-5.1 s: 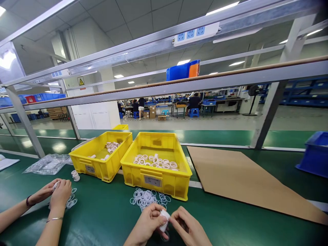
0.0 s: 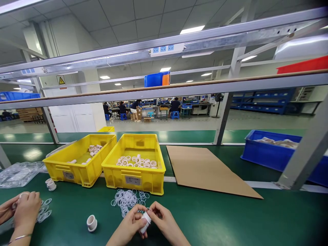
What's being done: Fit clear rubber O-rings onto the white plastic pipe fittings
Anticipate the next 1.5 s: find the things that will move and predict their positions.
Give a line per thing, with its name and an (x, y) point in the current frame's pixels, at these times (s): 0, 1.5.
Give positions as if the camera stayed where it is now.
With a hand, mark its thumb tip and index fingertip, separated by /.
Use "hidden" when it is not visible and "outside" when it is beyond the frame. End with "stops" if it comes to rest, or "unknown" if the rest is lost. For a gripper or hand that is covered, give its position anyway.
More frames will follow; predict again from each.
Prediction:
left hand: (147, 218)/(148, 212) (143, 211)/(148, 212)

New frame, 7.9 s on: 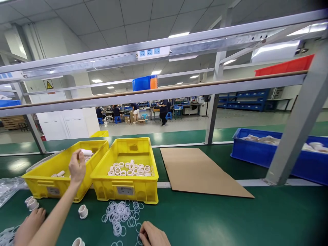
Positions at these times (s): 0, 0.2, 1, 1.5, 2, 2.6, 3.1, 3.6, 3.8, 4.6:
white plastic pipe fitting: (87, 153) (114, 191) (141, 235) (139, 236) (138, 235) (135, 230) (135, 232) (136, 233) (136, 228) (135, 227)
left hand: (83, 154)/(82, 150) (106, 187)/(111, 179) (141, 226)/(142, 213) (143, 226)/(143, 226) (141, 225)/(141, 226) (139, 223)/(139, 221) (135, 219)/(139, 222) (137, 222)/(140, 222) (138, 225)/(141, 220) (141, 227)/(139, 220)
right hand: (143, 232)/(142, 236) (143, 232)/(142, 236) (145, 217)/(145, 224) (143, 220)/(146, 229) (142, 224)/(146, 234) (142, 224)/(144, 233) (142, 229)/(144, 237) (140, 228)/(142, 234) (141, 226)/(144, 232) (142, 226)/(144, 235)

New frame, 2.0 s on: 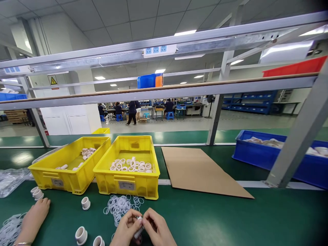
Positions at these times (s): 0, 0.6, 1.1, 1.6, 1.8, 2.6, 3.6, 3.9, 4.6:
white plastic pipe fitting: (138, 228) (135, 222) (136, 224) (136, 225) (137, 221) (136, 220) (139, 226) (138, 221) (138, 220)
left hand: (142, 218)/(142, 219) (140, 216)/(139, 215) (136, 212)/(139, 215) (138, 215)/(141, 215) (139, 218)/(142, 214) (141, 220)/(140, 213) (139, 215)/(145, 219) (142, 222)/(144, 217) (141, 219)/(144, 217)
right hand: (142, 217)/(146, 227) (142, 217)/(144, 225) (143, 222)/(145, 230) (141, 221)/(143, 227) (142, 219)/(144, 225) (143, 219)/(145, 227) (143, 217)/(142, 223) stops

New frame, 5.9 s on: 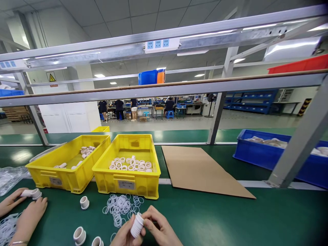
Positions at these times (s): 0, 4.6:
left hand: (134, 212)/(144, 231) (130, 210)/(135, 213)
right hand: (145, 219)/(141, 223) (144, 224)/(145, 229)

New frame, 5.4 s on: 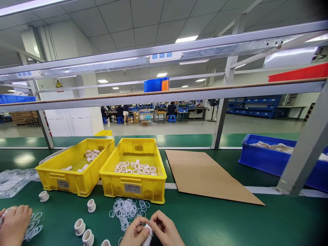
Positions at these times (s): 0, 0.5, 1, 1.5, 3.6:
white plastic pipe fitting: (147, 236) (146, 235) (141, 232) (143, 233) (82, 206)
left hand: (148, 227)/(149, 226) (154, 238)/(148, 231) (148, 231)/(143, 227) (144, 223)/(144, 224) (34, 205)/(41, 200)
right hand: (149, 220)/(152, 227) (148, 227)/(150, 232) (148, 227)/(150, 236) (149, 225)/(153, 232) unknown

